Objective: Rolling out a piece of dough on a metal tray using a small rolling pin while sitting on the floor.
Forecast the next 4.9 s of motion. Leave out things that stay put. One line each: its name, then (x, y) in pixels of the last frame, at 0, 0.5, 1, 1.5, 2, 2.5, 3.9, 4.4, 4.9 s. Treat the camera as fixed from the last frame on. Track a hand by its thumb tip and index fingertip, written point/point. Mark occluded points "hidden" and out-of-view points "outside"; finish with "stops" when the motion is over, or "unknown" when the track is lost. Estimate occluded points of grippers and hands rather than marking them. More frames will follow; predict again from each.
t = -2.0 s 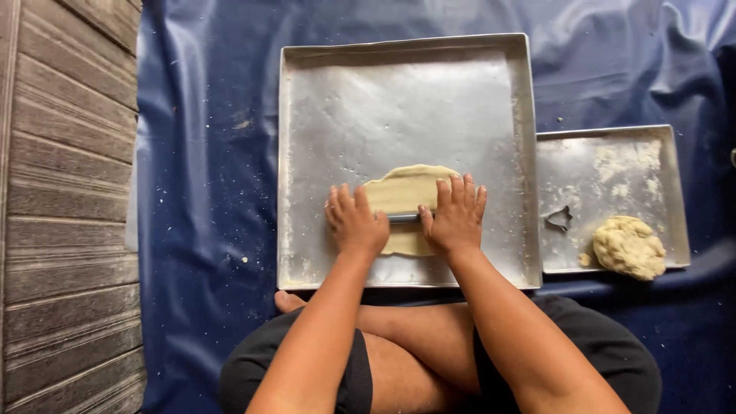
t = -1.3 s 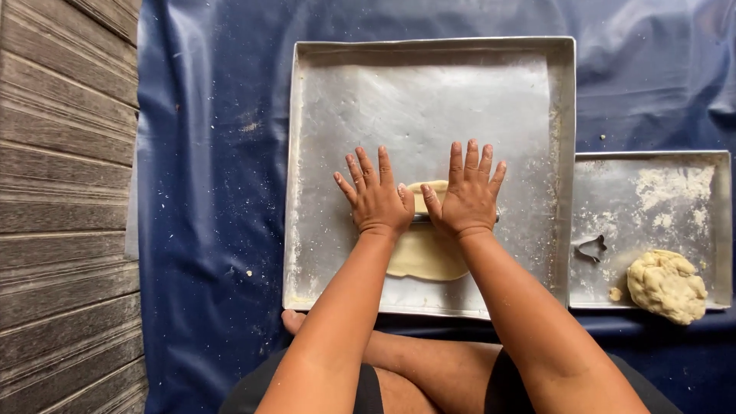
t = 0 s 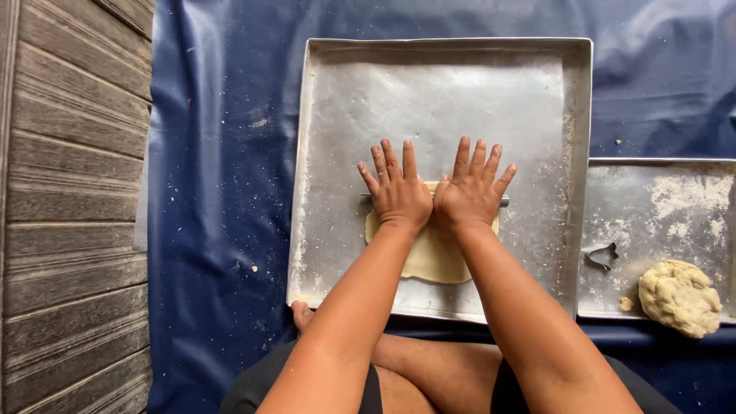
small grey rolling pin: (435, 200) (434, 185) (433, 223) (428, 233) (425, 234) (427, 240) (429, 232) (432, 215) (433, 219)
large square metal tray: (442, 177) (442, 177) (442, 177) (445, 186) (429, 188) (437, 181) stops
flat sheet of dough: (432, 232) (432, 229) (433, 242) (432, 248) (432, 247) (434, 255) (431, 228) (431, 232) (431, 236)
left hand: (416, 178)/(405, 142) (421, 149)/(403, 111) (426, 223)/(410, 183) (297, 221)/(290, 215) (314, 220)/(292, 207) (393, 248)/(395, 227) (406, 206)/(380, 165) (410, 173)/(402, 137) (395, 165)/(373, 145)
right hand: (446, 177)/(466, 141) (444, 144)/(475, 108) (435, 213)/(458, 186) (423, 243)/(450, 212) (423, 243)/(447, 213) (440, 247)/(449, 230) (429, 201)/(458, 165) (434, 165)/(465, 130) (442, 166)/(460, 144)

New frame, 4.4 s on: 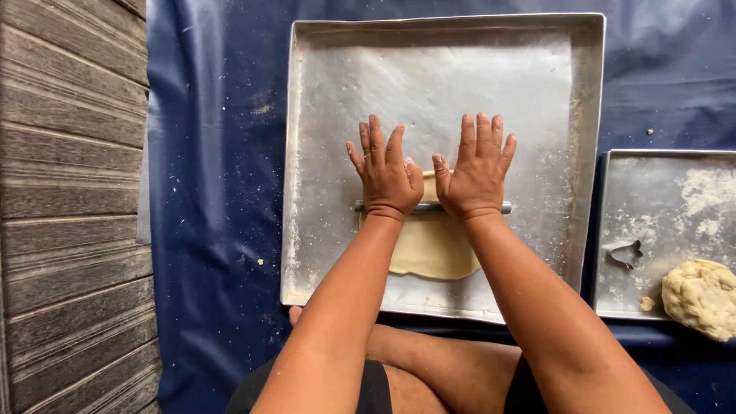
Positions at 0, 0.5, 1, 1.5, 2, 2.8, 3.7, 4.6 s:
small grey rolling pin: (432, 207) (433, 210) (437, 244) (441, 279) (438, 298) (441, 216) (442, 226) (447, 292)
flat sheet of dough: (430, 225) (431, 229) (436, 229) (437, 242) (436, 250) (434, 222) (435, 224) (439, 242)
left hand: (409, 163)/(400, 125) (394, 155)/(371, 133) (412, 228)/(391, 191) (417, 310)/(402, 255) (422, 324)/(404, 274) (424, 180)/(404, 134) (415, 197)/(397, 164) (435, 307)/(403, 268)
right hand: (434, 155)/(467, 116) (443, 156)/(462, 131) (444, 228)/(471, 196) (453, 299)/(467, 250) (441, 321)/(467, 278) (436, 180)/(479, 139) (456, 195)/(489, 167) (455, 312)/(490, 277)

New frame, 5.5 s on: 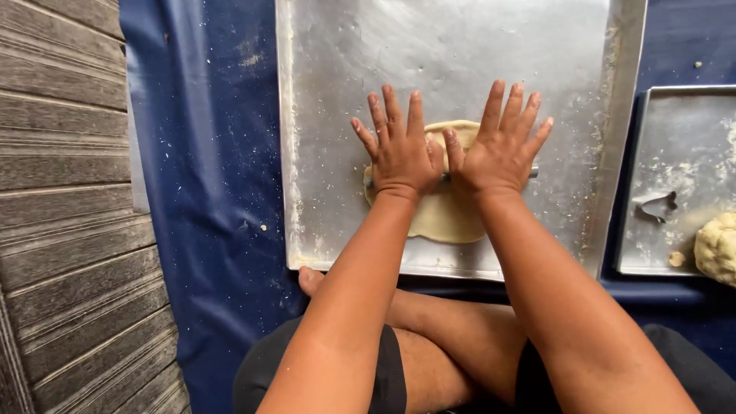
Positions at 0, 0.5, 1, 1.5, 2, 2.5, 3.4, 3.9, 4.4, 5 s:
small grey rolling pin: (452, 177) (452, 157) (454, 152) (458, 197) (467, 252) (458, 213) (454, 137) (456, 146) (464, 209) (459, 199)
flat sheet of dough: (443, 182) (442, 174) (445, 176) (451, 173) (456, 200) (451, 184) (443, 160) (447, 168) (455, 181) (452, 172)
left hand: (433, 143)/(415, 92) (428, 110)/(422, 77) (433, 100)/(432, 73) (427, 187)/(397, 150) (447, 273)/(419, 229) (449, 217)/(427, 176) (439, 92)/(420, 37) (428, 95)/(391, 58) (452, 216)/(430, 172) (445, 217)/(425, 178)
right hand: (447, 132)/(500, 82) (456, 89)/(510, 45) (469, 80)/(502, 46) (472, 185)/(498, 154) (474, 273)/(511, 236) (460, 201)/(501, 168) (460, 58)/(504, 13) (472, 77)/(509, 42) (474, 199)/(506, 168) (449, 203)/(482, 162)

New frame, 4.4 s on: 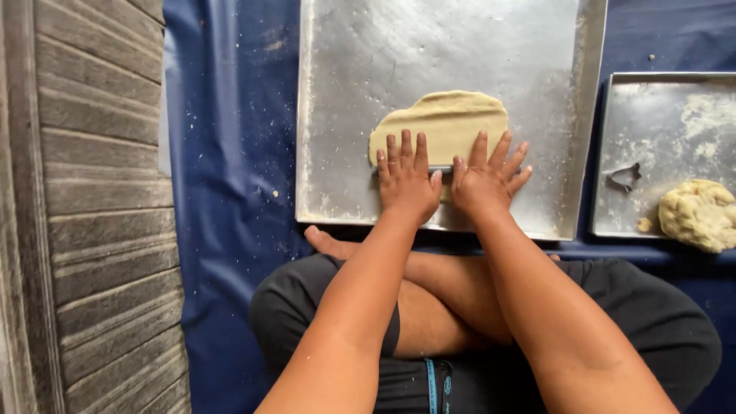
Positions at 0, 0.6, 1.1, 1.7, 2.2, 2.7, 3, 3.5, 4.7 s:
small grey rolling pin: (449, 170) (444, 162) (446, 115) (448, 84) (446, 139) (451, 140) (451, 115) (453, 67) (459, 129)
flat sheet of dough: (440, 145) (438, 138) (439, 129) (441, 116) (438, 127) (444, 124) (440, 122) (440, 105) (444, 129)
left hand: (439, 176)/(419, 136) (432, 177)/(415, 144) (433, 95)/(416, 58) (431, 45)/(413, 6) (439, 146)/(421, 108) (438, 163)/(420, 127) (434, 115)/(422, 78) (438, 37)/outside (453, 148)/(436, 110)
right hand: (457, 160)/(484, 136) (436, 165)/(464, 131) (435, 75)/(474, 34) (442, 16)/outside (453, 130)/(479, 106) (443, 153)/(475, 121) (442, 101)/(471, 66) (448, 12)/outside (463, 128)/(484, 100)

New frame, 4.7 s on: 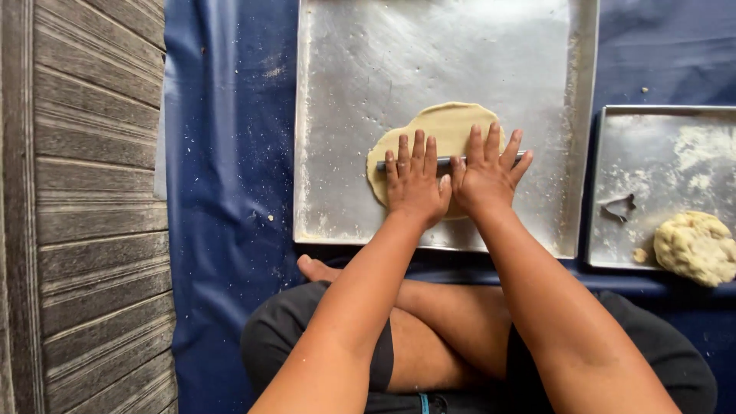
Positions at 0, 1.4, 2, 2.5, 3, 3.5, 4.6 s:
small grey rolling pin: (453, 161) (440, 227) (434, 175) (434, 152) (437, 201) (446, 237) (441, 177)
flat sheet of dough: (438, 160) (443, 178) (437, 163) (435, 156) (439, 168) (444, 190) (441, 156)
left hand: (447, 180)/(430, 141) (418, 230)/(390, 203) (421, 144)/(399, 105) (414, 102)/(390, 64) (419, 194)/(399, 159) (427, 246)/(403, 212) (430, 170)/(415, 137)
right hand: (457, 160)/(478, 131) (432, 241)/(454, 208) (429, 142)/(459, 105) (446, 98)/(467, 61) (438, 191)/(463, 165) (446, 248)/(475, 208) (435, 168)/(454, 135)

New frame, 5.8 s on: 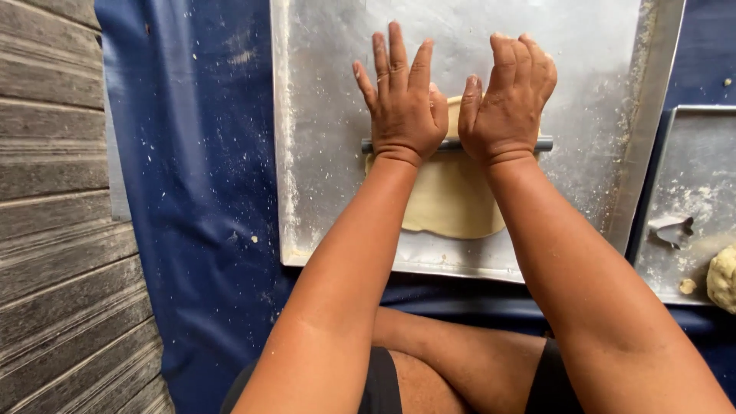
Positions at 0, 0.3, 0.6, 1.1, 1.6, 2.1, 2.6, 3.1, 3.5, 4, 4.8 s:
small grey rolling pin: (457, 145) (459, 138) (462, 153) (462, 140) (469, 86) (466, 153) (458, 225) (456, 260) (454, 277) (461, 254) (469, 151)
flat sheet of dough: (453, 168) (455, 167) (460, 185) (455, 177) (461, 154) (462, 181) (459, 211) (464, 208) (464, 215) (467, 203) (461, 172)
left hand: (434, 92)/(426, 38) (437, 73)/(430, 32) (435, 95)/(441, 64) (447, 140)/(421, 91) (454, 53)/outside (455, 171)/(435, 121) (433, 258)/(426, 237) (426, 299)/(426, 242) (439, 324)/(425, 266) (448, 275)/(434, 223) (460, 83)/(438, 25)
right hand: (475, 82)/(494, 37) (473, 61)/(492, 20) (486, 77)/(491, 51) (464, 116)/(498, 67) (475, 29)/outside (472, 153)/(509, 110) (484, 249)/(503, 222) (458, 290)/(480, 237) (444, 321)/(477, 261) (452, 260)/(491, 215) (481, 69)/(509, 32)

